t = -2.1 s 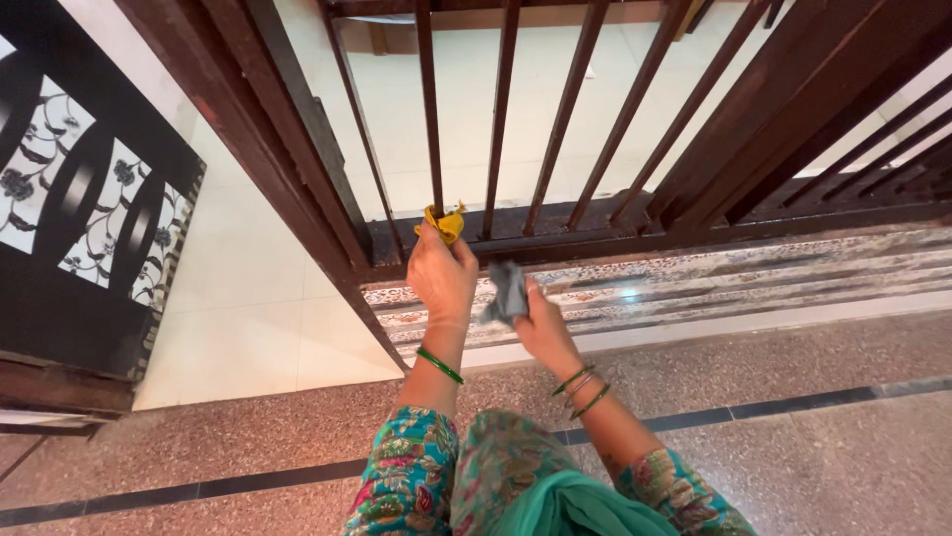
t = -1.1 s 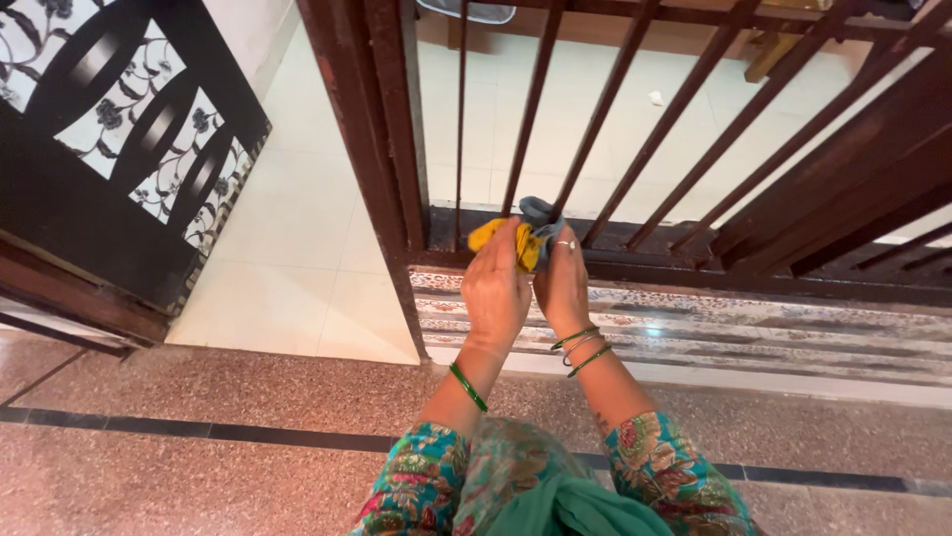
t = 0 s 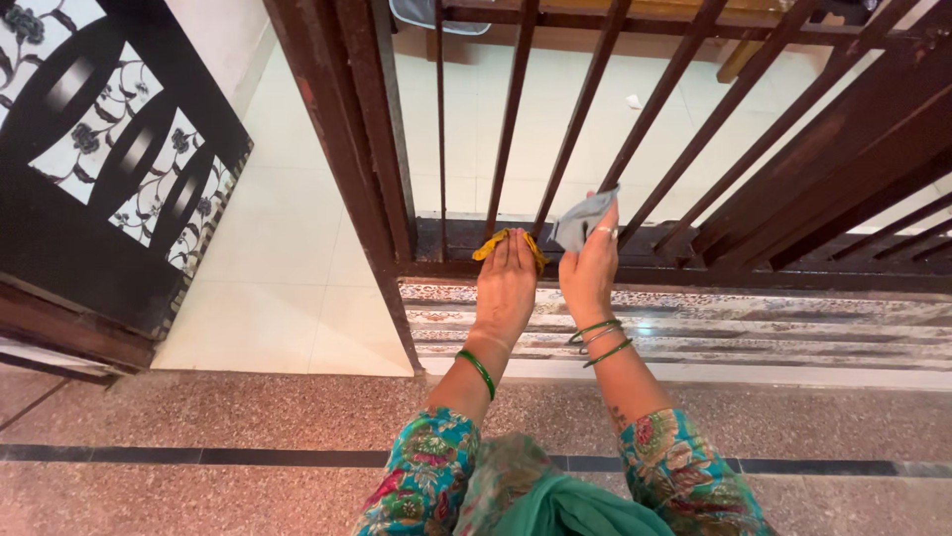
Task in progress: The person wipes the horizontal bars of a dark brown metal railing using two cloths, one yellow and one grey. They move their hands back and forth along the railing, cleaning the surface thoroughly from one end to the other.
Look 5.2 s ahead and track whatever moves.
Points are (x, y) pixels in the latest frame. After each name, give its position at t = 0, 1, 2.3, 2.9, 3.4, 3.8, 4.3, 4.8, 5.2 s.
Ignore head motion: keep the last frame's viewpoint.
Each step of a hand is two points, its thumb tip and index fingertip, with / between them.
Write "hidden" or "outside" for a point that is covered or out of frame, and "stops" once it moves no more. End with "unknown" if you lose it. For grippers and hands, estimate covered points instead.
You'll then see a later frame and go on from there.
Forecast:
yellow cloth: (510, 246) (550, 246) (539, 241) (541, 241) (540, 244) stops
grey cloth: (582, 220) (672, 244) (717, 183) (649, 256) (785, 172) (704, 237) (688, 270) (722, 175) (664, 231)
left hand: (519, 263)/(516, 229) (557, 263)/(551, 227) (542, 258)/(539, 222) (540, 258)/(542, 222) (543, 258)/(542, 224) (542, 261)/(546, 225) (544, 263)/(543, 225) (542, 267)/(546, 231) (541, 269)/(538, 230)
right hand: (581, 248)/(615, 191) (668, 269)/(708, 227) (700, 216)/(729, 180) (650, 287)/(656, 248) (762, 215)/(803, 172) (690, 252)/(694, 244) (675, 281)/(675, 276) (702, 187)/(720, 184) (650, 245)/(669, 242)

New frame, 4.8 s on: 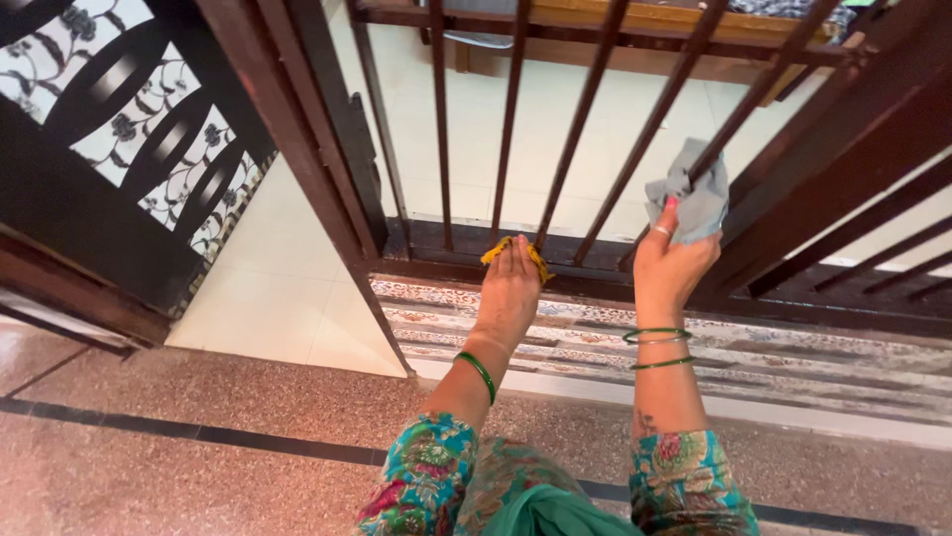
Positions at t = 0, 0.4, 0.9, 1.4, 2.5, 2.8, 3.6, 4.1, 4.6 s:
yellow cloth: (515, 255) (511, 256) (510, 260) (500, 272) (473, 261) (455, 266) (427, 228) (426, 255) (367, 212)
grey cloth: (690, 192) (640, 245) (611, 263) (580, 244) (539, 195) (533, 225) (504, 296) (487, 195) (488, 252)
left hand: (518, 273)/(523, 238) (517, 275)/(514, 237) (518, 279)/(514, 242) (496, 285)/(496, 251) (461, 274)/(460, 242) (444, 279)/(438, 244) (426, 243)/(410, 211) (419, 270)/(417, 238) (376, 232)/(339, 188)
right hand: (669, 203)/(689, 201) (625, 259)/(646, 257) (592, 266)/(598, 262) (567, 249)/(588, 244) (518, 203)/(531, 195) (516, 231)/(527, 222) (501, 311)/(501, 299) (472, 206)/(479, 204) (483, 269)/(488, 259)

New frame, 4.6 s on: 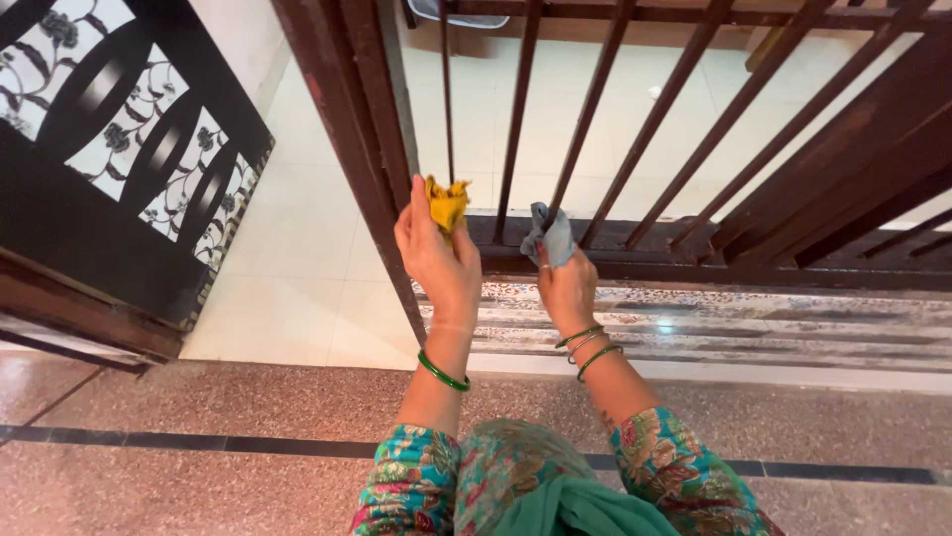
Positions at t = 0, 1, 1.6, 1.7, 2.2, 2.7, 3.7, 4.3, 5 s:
yellow cloth: (446, 203) (470, 248) (474, 257) (472, 261) (482, 265) (484, 264) (512, 264) (500, 264) (501, 270)
grey cloth: (549, 235) (522, 243) (495, 264) (491, 267) (593, 254) (653, 244) (707, 268) (798, 221) (720, 250)
left hand: (453, 222)/(420, 180) (467, 262)/(454, 237) (463, 270)/(458, 242) (462, 273)/(457, 246) (492, 275)/(492, 246) (503, 260)/(508, 241) (548, 259)/(541, 240) (543, 256)/(535, 245) (545, 261)/(540, 257)
right hand: (546, 252)/(549, 242) (529, 267)/(521, 232) (519, 279)/(497, 252) (509, 282)/(492, 257) (604, 285)/(594, 247) (651, 277)/(650, 238) (705, 277)/(715, 264) (789, 237)/(799, 209) (711, 261)/(709, 264)

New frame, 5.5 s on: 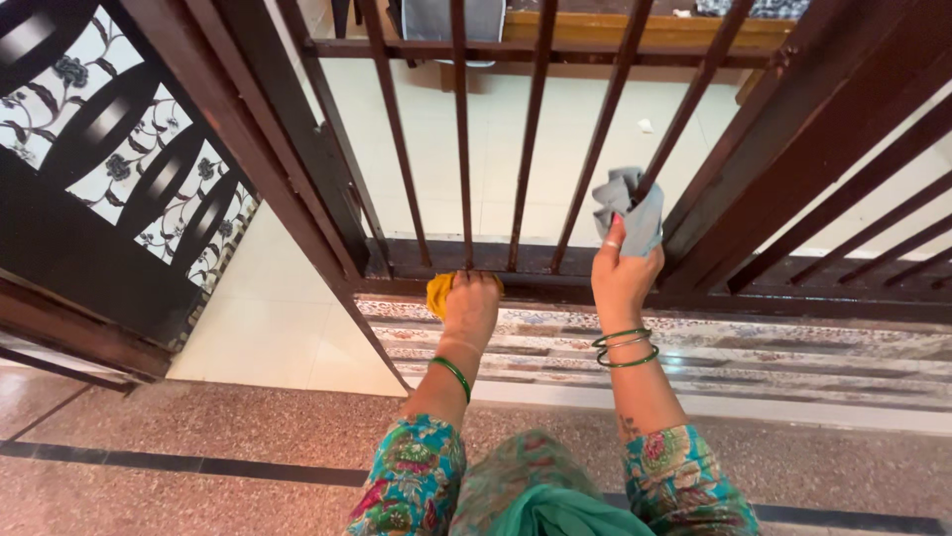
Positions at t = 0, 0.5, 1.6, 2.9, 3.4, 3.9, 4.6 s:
yellow cloth: (452, 290) (473, 268) (440, 259) (416, 272) (377, 207) (390, 253) (346, 252)
grey cloth: (629, 210) (578, 252) (536, 226) (487, 217) (482, 261) (463, 286) (450, 244)
left hand: (485, 288)/(482, 275) (461, 278)/(456, 244) (430, 273)/(421, 239) (403, 288)/(393, 248) (376, 222)/(352, 192) (394, 263)/(378, 233) (346, 260)/(316, 226)
right hand: (617, 220)/(627, 206) (568, 262)/(575, 260) (525, 235)/(530, 236) (481, 227)/(489, 222) (479, 270)/(485, 264) (461, 299)/(471, 282) (442, 248)/(454, 249)

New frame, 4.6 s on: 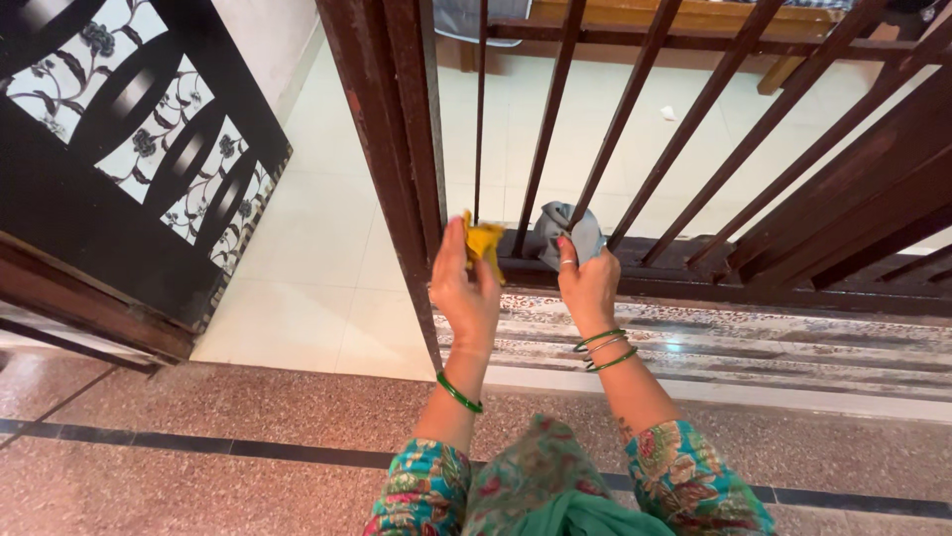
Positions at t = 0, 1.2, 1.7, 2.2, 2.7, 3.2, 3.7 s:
yellow cloth: (482, 243) (479, 256) (476, 249) (498, 259) (488, 255) (490, 260) (543, 256)
grey cloth: (568, 235) (528, 251) (492, 256) (541, 266) (536, 270) (567, 260) (571, 270)
left hand: (477, 251)/(456, 215) (476, 273)/(465, 241) (475, 271)/(474, 246) (502, 275)/(508, 248) (501, 264)/(506, 233) (495, 265)/(503, 240) (534, 262)/(537, 236)
right hand: (562, 240)/(570, 241) (540, 261)/(548, 235) (500, 276)/(497, 247) (559, 278)/(547, 257) (554, 282)/(540, 262) (575, 267)/(571, 249) (584, 281)/(575, 260)

